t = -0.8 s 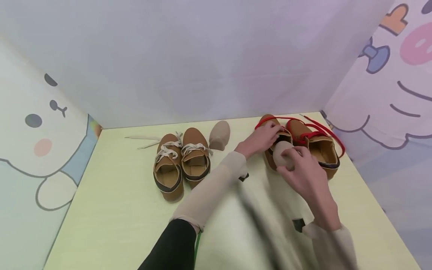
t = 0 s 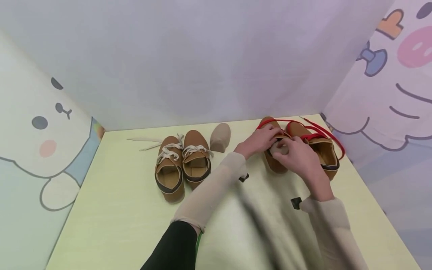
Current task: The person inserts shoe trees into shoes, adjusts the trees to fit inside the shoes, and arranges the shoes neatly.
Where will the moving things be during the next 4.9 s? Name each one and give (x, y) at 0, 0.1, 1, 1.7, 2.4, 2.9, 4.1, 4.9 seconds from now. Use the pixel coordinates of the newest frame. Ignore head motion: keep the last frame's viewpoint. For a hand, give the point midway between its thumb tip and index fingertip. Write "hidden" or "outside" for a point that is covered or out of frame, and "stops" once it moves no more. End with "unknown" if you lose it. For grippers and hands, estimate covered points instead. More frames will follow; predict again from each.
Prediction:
left hand: (283, 136) (283, 136) (280, 137) (278, 139) (277, 140) (277, 141) (274, 154) (277, 158)
right hand: (279, 151) (282, 152) (285, 143) (283, 142) (282, 142) (281, 144) (283, 141) (283, 140)

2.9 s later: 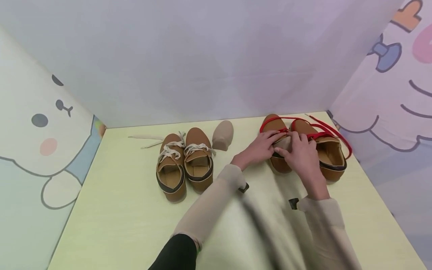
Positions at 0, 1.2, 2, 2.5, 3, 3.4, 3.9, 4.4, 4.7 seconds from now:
left hand: (281, 140) (278, 153) (281, 158) (281, 156) (284, 142) (288, 137) (286, 137) (285, 140) (282, 140)
right hand: (285, 143) (288, 140) (288, 139) (287, 137) (294, 138) (294, 140) (293, 140) stops

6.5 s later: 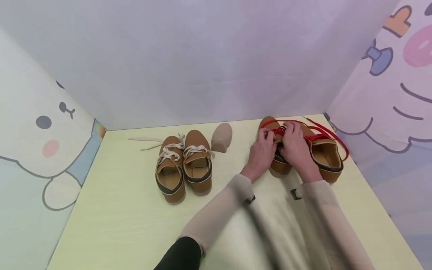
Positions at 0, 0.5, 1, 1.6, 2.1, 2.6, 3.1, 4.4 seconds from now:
left hand: (278, 141) (279, 142) (279, 143) (278, 143) (273, 140) (242, 139) (232, 139) (228, 144)
right hand: (286, 136) (281, 136) (282, 135) (282, 135) (284, 138) (288, 140) (300, 140) (331, 144)

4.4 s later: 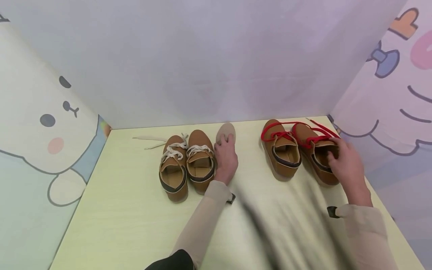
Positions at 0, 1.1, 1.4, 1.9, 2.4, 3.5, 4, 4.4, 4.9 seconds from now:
beige shoe tree: (225, 135) (258, 140) (275, 146) (291, 155) (303, 160) (313, 161) (315, 161) (320, 161) (325, 159)
left hand: (231, 144) (259, 150) (271, 157) (289, 165) (304, 168) (318, 165) (322, 165) (329, 164) (335, 161)

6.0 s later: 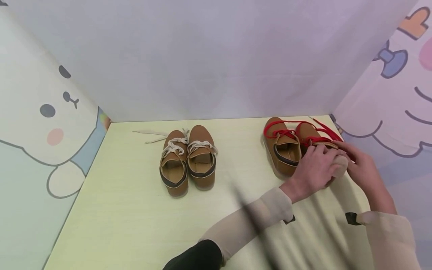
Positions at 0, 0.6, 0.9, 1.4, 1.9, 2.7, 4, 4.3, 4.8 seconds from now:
beige shoe tree: (337, 164) (331, 161) (330, 160) (328, 157) (326, 156) (325, 158) (322, 159) stops
left hand: (345, 161) (333, 153) (330, 154) (324, 155) (320, 160) (314, 170) (313, 168) stops
right hand: (341, 147) (346, 156) (344, 157) (341, 153) (340, 151) (338, 155) (326, 162) (325, 161) (330, 158)

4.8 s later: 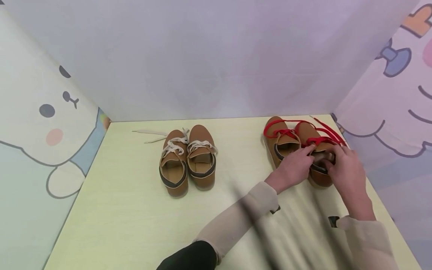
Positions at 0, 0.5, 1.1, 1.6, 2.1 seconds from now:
right hand: (331, 158) (327, 150) (321, 145) stops

